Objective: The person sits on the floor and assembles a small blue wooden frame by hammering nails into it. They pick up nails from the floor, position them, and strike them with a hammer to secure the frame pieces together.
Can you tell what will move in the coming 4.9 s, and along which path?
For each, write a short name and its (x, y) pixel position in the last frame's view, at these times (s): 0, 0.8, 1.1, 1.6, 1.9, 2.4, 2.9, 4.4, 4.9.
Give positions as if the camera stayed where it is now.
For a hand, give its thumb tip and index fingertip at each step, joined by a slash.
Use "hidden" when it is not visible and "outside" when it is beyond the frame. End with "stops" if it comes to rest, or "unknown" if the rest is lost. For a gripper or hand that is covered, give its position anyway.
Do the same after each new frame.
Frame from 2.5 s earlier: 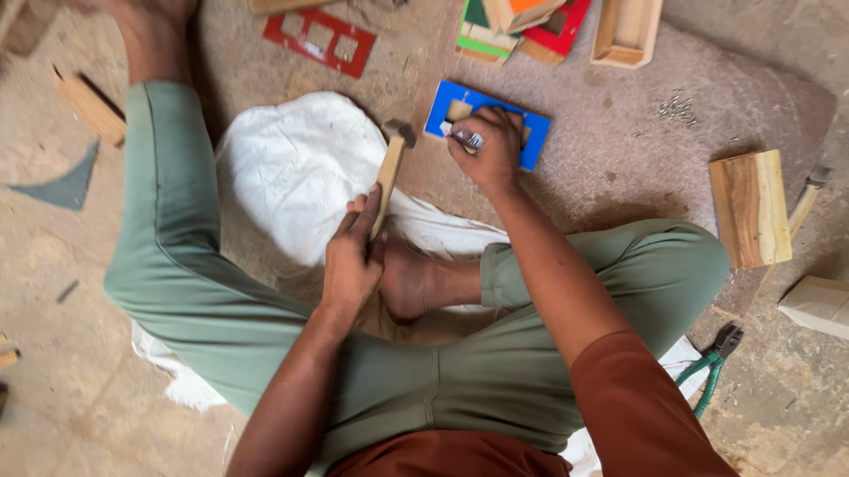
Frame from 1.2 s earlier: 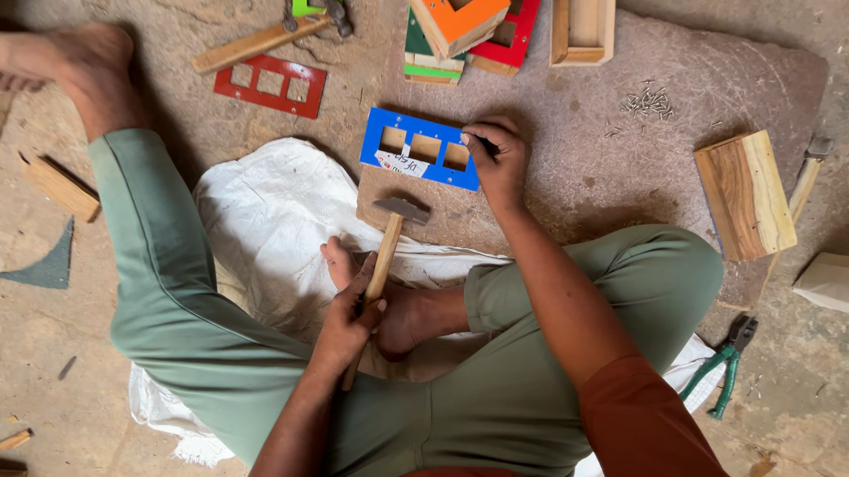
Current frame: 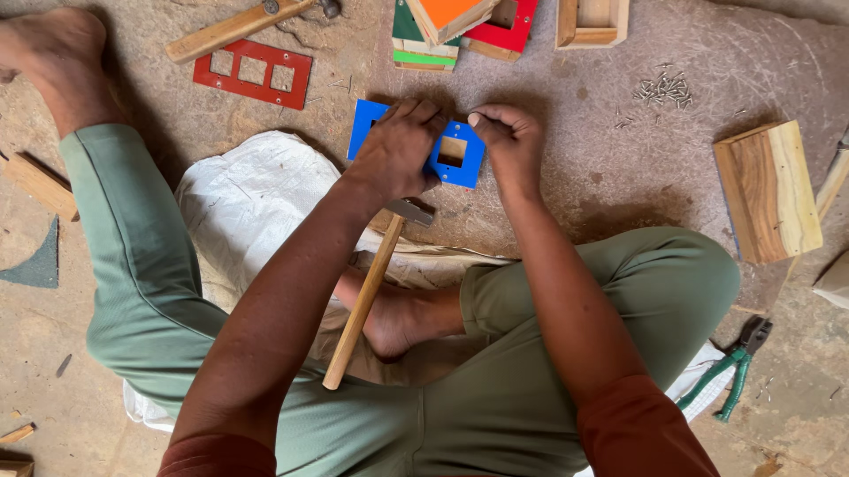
wooden-handled cross-peen hammer: (371, 285) (371, 285) (371, 285) (371, 285) (371, 285) (384, 274) (425, 176) (423, 168) (421, 169)
left hand: (430, 181)/(444, 118) (425, 181)/(441, 123) (427, 179)/(441, 122) (427, 183)/(444, 111) (425, 186)/(427, 101) (393, 318)/(382, 289) (415, 244)/(408, 186) stops
right hand: (473, 120)/(475, 113) (458, 128)/(457, 120) stops

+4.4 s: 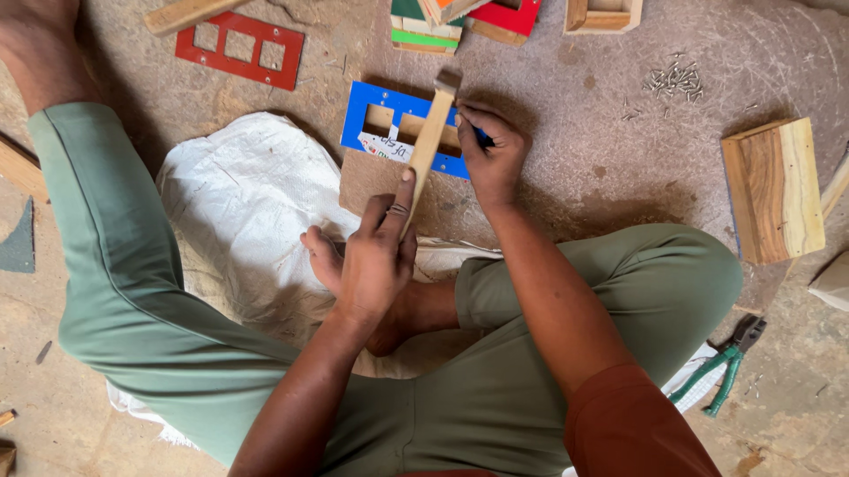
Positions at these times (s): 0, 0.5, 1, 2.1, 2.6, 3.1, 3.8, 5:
wooden box with blue faceplate: (410, 130) (408, 128) (410, 133) (400, 151) (404, 152) (413, 153) stops
wooden-handled cross-peen hammer: (423, 159) (420, 160) (423, 162) (369, 275) (350, 268) (361, 298) stops
small metal nail: (458, 110) (456, 109) (458, 114) hidden hidden hidden (452, 133) (448, 135)
left hand: (409, 231)/(407, 175) (406, 234)/(404, 177) (407, 234)/(407, 177) (361, 343)/(350, 281) (346, 324)/(329, 270) (428, 179)/(440, 162) (450, 133)/(455, 129) (447, 118)/(451, 119)
right hand: (463, 118)/(463, 106) (460, 117)/(462, 106) (461, 119)/(463, 110) (426, 202)/(465, 134) (430, 200)/(465, 134) (437, 202)/(470, 137) (439, 201)/(470, 133) (431, 201)/(466, 135)

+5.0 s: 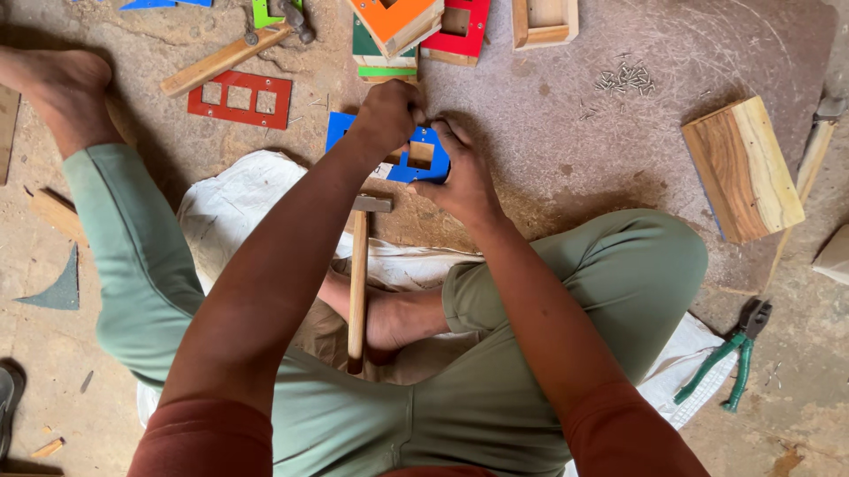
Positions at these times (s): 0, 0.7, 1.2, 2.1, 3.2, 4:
wooden box with blue faceplate: (390, 147) (382, 147) (384, 149) (378, 145) (373, 141) (375, 147)
wooden-handled cross-peen hammer: (359, 276) (354, 264) (344, 299) (340, 296) (385, 170) (375, 167)
left hand: (418, 108)/(422, 109) (360, 309)/(339, 288) (352, 325)/(343, 310) (347, 319)/(348, 310) (370, 239)/(371, 180) (360, 244)/(363, 181)
right hand: (412, 189)/(434, 121) (410, 179)/(436, 115) (429, 125)/(431, 119) (419, 130)/(420, 121) stops

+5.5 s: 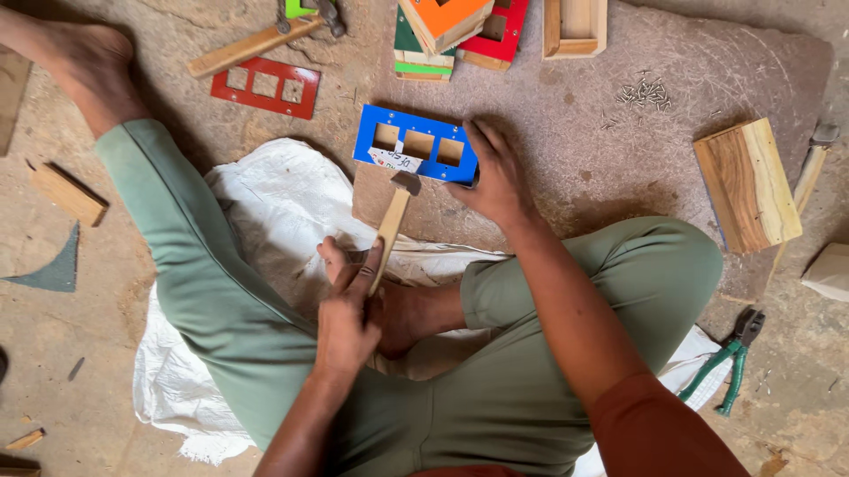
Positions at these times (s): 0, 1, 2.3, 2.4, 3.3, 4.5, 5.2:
wooden-handled cross-peen hammer: (387, 236) (430, 169) (407, 157) (388, 179) (340, 248) (343, 143) (279, 253)
left hand: (370, 298)/(378, 241) (417, 235)/(422, 187) (382, 244)/(391, 191) (369, 258)/(371, 207) (342, 307)/(333, 261) (326, 229)/(328, 167) (294, 317)/(270, 268)
right hand: (450, 185)/(469, 122) (453, 186)/(504, 102) (451, 184)/(496, 105) (451, 185)/(492, 106) (405, 169)/(440, 111) (428, 155)/(444, 136) (460, 155)/(457, 69)

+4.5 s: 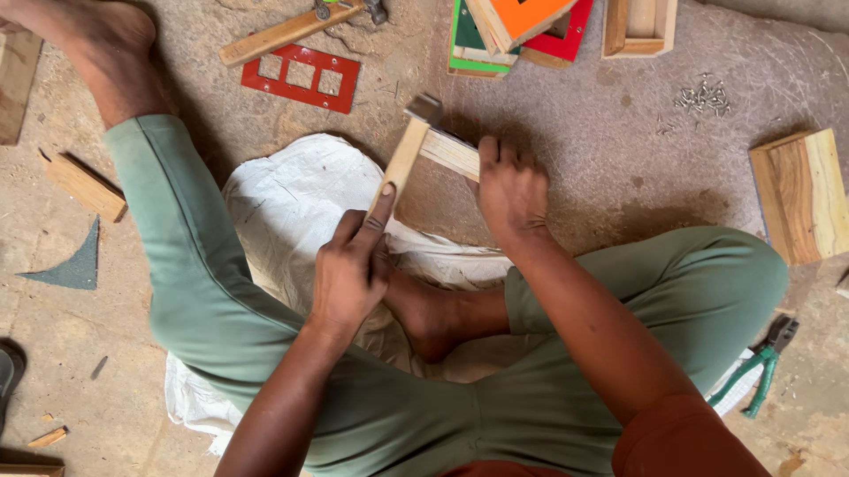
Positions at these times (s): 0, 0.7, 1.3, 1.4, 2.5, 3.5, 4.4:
wooden box with blue faceplate: (455, 155) (473, 154) (475, 164) (475, 162) (492, 150) (480, 167) (478, 173)
wooden-handled cross-peen hammer: (402, 162) (336, 265) (336, 261) (341, 260) (435, 191) (452, 204) (465, 221)
left hand: (377, 249)/(388, 188) (344, 341)/(325, 291) (341, 331)/(323, 280) (346, 327)/(328, 276) (406, 267)/(424, 211) (424, 292)/(445, 235) (434, 302)/(462, 248)
right hand: (475, 173)/(494, 154) (513, 175)/(518, 89) (473, 191)/(478, 141) (471, 181)/(481, 140) (478, 166)/(499, 137) (496, 197)/(525, 168) (507, 210)/(534, 167)

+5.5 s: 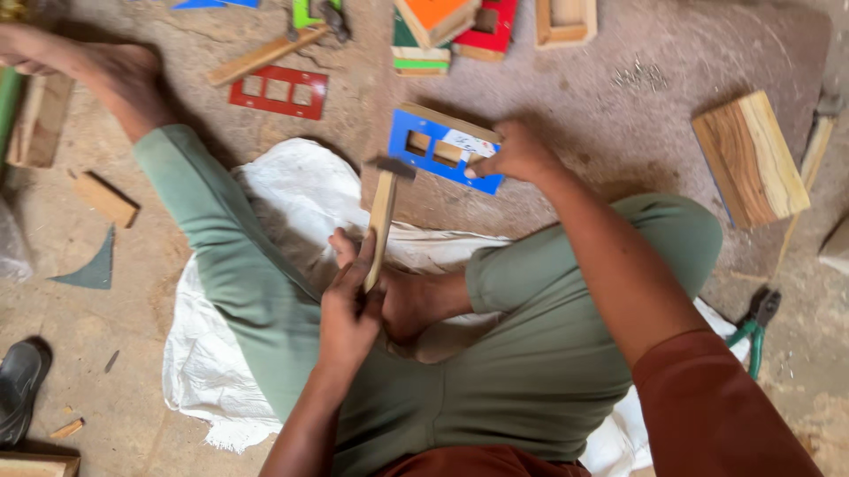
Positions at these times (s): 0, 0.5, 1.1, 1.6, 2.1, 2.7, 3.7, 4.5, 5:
wooden box with blue faceplate: (446, 148) (441, 147) (431, 133) (437, 131) (434, 129) (434, 127) (452, 122) (433, 133) (428, 133)
wooden-handled cross-peen hammer: (381, 221) (381, 287) (393, 276) (384, 258) stops
left hand: (380, 287)/(372, 242) (368, 337)/(375, 289) (373, 334)/(378, 277) (360, 226)/(377, 130) (402, 159)/(397, 96) (405, 152)/(402, 106) (409, 147)/(409, 98) (401, 161)/(396, 107) (398, 159)/(392, 109)
right hand: (470, 175)/(491, 138) (463, 182)/(475, 108) (443, 164)/(450, 105) (449, 159)/(451, 103) (453, 159)/(458, 114) (453, 145)/(458, 97) (611, 88)/(615, 86) (425, 107)/(431, 106) (405, 109)/(407, 104)

